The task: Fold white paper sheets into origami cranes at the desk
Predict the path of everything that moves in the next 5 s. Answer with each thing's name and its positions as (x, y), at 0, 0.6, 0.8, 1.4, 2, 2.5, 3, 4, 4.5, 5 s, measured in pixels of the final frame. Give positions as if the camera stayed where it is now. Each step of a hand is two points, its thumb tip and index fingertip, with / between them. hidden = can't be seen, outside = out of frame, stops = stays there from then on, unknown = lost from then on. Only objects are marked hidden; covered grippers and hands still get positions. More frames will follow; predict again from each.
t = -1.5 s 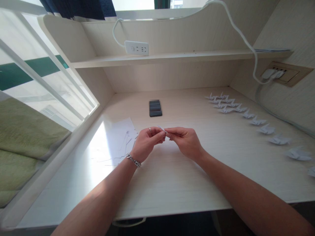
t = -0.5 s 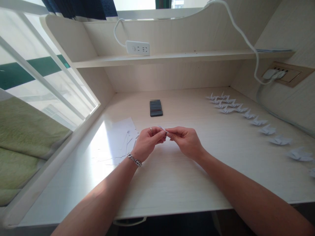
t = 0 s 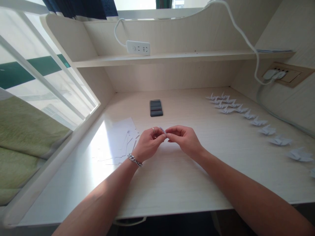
partly folded white origami paper: (164, 132) (168, 138) (167, 137) (164, 134) (163, 136) (161, 136) (164, 136) (165, 137) (162, 134) (162, 134)
left hand: (168, 135)/(165, 140) (167, 142)/(166, 145) (168, 139)/(166, 133) (165, 136)/(164, 130) (164, 139)/(168, 132) (161, 137)/(165, 131) (159, 138)/(162, 133) (164, 136)/(167, 134) (165, 132)/(166, 136) (167, 131)/(166, 138)
right hand: (166, 135)/(165, 132) (169, 140)/(162, 131) (170, 133)/(167, 131) (170, 136)/(166, 134) (172, 137)/(169, 139) (171, 137)/(166, 136) (174, 135)/(166, 132) (168, 135)/(164, 129) (167, 131)/(166, 129) (167, 132)/(164, 131)

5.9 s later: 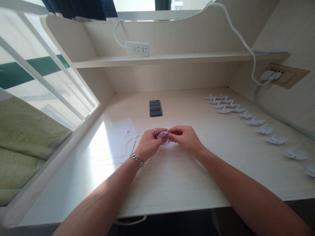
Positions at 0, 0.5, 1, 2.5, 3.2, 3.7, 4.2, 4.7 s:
partly folded white origami paper: (164, 136) (165, 136) (165, 137) (166, 142) (165, 136) (167, 136) (170, 133) (169, 134)
left hand: (169, 137)/(172, 133) (170, 136)/(172, 136) (170, 136)/(172, 136) (169, 142)/(166, 147) (169, 135)/(168, 131) (171, 133)/(169, 133) (166, 129)/(171, 128) (168, 131)/(169, 129)

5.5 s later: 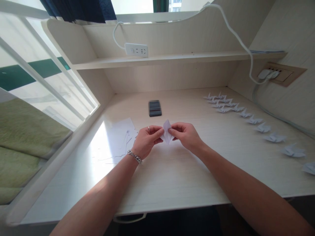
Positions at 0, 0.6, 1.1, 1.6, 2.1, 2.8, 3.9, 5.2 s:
partly folded white origami paper: (167, 132) (166, 134) (168, 145) (168, 145) (169, 144) (166, 134) stops
left hand: (165, 130)/(164, 131) (167, 132)/(164, 133) (171, 142)/(168, 143) (171, 141)/(168, 143) (171, 142)/(168, 144) (169, 132)/(165, 133) (165, 133)/(165, 130) (164, 134)/(166, 131)

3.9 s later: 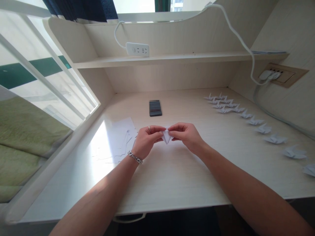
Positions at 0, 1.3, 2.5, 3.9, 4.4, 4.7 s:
partly folded white origami paper: (166, 136) (168, 135) (166, 128) (166, 128) (163, 135) (161, 135)
right hand: (167, 133)/(168, 130) (168, 131)/(169, 133) (169, 131)/(165, 128) (171, 125)/(169, 123) (168, 131)/(168, 131) (168, 133)/(165, 130)

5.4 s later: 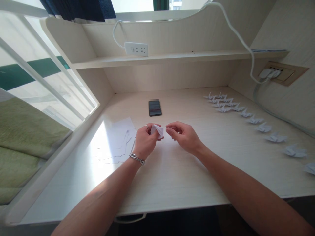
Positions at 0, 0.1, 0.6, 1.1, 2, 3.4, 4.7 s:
partly folded white origami paper: (157, 131) (156, 131) (164, 132) (165, 133) (164, 133) (162, 134) (165, 132)
left hand: (162, 128)/(161, 128) (159, 130)/(159, 128) (162, 133)/(164, 126) (166, 135)/(167, 129) (169, 133)/(166, 132) (170, 132)/(168, 132) (172, 140)/(168, 126)
right hand: (166, 130)/(166, 129) (161, 137)/(163, 127) (173, 132)/(167, 128) (172, 130)/(165, 126) (167, 131)/(165, 126) (166, 134)/(163, 130) (169, 130)/(167, 129)

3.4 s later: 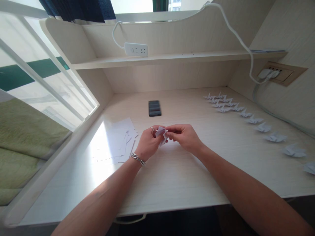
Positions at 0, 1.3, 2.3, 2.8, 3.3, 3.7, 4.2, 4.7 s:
partly folded white origami paper: (162, 134) (165, 133) (162, 134) (163, 138) (161, 133) (163, 135) (164, 133) (168, 131)
left hand: (170, 132)/(168, 132) (172, 141)/(168, 126) (169, 133)/(167, 131) (171, 138)/(170, 136) (167, 133)/(165, 128) (168, 136)/(167, 130) (169, 128)/(165, 132) (165, 127)/(166, 127)

